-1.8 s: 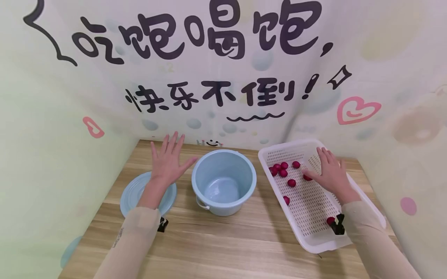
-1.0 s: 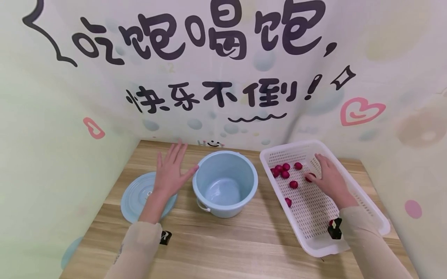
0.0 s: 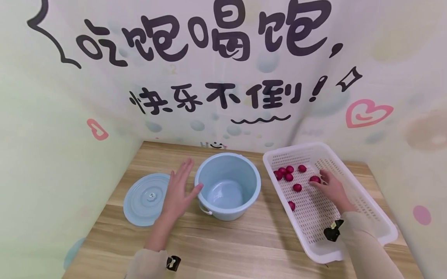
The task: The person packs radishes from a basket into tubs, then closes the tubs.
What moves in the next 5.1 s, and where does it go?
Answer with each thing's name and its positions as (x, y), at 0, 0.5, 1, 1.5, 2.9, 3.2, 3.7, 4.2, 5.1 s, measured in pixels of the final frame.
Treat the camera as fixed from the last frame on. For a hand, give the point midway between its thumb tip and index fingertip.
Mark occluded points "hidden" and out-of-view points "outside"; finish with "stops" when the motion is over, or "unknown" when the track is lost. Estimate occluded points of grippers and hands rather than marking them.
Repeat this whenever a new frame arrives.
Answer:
red radish: (315, 181) (315, 180) (312, 180) (309, 175) (289, 165) (279, 166) (261, 171) (250, 182) (236, 187)
left hand: (197, 172) (204, 182) (206, 186) unknown
right hand: (314, 175) (314, 178) (310, 179) (308, 174) (287, 164) (277, 165) (260, 170) (252, 176) (270, 164)

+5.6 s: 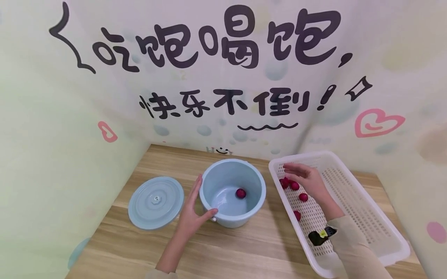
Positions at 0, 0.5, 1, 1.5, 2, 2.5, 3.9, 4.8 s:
red radish: (284, 184) (284, 184) (284, 184) (283, 182) (282, 180) (283, 179) (278, 173) (267, 177)
right hand: (283, 170) (282, 176) (283, 182) (280, 181) (280, 180) (282, 179) (279, 172) (267, 176)

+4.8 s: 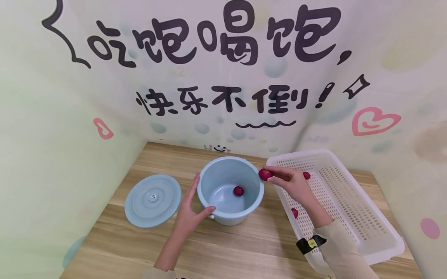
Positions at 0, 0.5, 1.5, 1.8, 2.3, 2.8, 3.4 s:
red radish: (265, 174) (244, 194) (242, 205) stops
right hand: (265, 173) (262, 176) (282, 170) (287, 171) (297, 173) (301, 182) (298, 195)

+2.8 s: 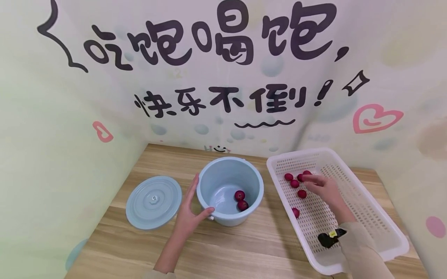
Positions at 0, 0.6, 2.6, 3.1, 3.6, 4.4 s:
red radish: (302, 194) (301, 195) (281, 179) (269, 181) (259, 183) (232, 188)
right hand: (301, 181) (299, 195) (281, 178) (269, 180) (260, 182) (260, 182)

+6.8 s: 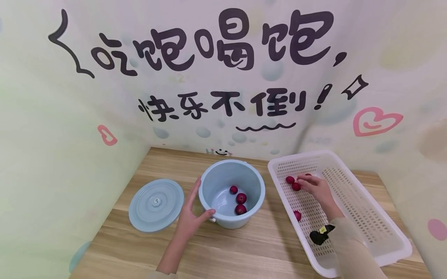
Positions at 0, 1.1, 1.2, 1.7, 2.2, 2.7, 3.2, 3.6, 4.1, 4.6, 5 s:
red radish: (296, 186) (296, 187) (296, 187) (297, 182) (293, 174) (280, 172) (264, 174) (255, 177) (244, 187) (225, 191) (225, 191)
right hand: (297, 179) (295, 186) (295, 185) (297, 182) (293, 173) (279, 170) (264, 174) (255, 176) (247, 178) (254, 175) (263, 175)

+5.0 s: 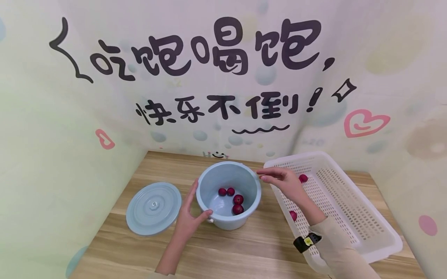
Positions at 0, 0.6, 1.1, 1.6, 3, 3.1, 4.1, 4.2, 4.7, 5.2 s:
red radish: (293, 215) (293, 215) (293, 215) (293, 215) (292, 213) (292, 212) (294, 198) (294, 197) (290, 189) (283, 184)
right hand: (259, 175) (271, 177) (280, 179) (286, 183) (290, 214) (290, 213) (293, 199) (293, 196) (290, 189) (283, 184)

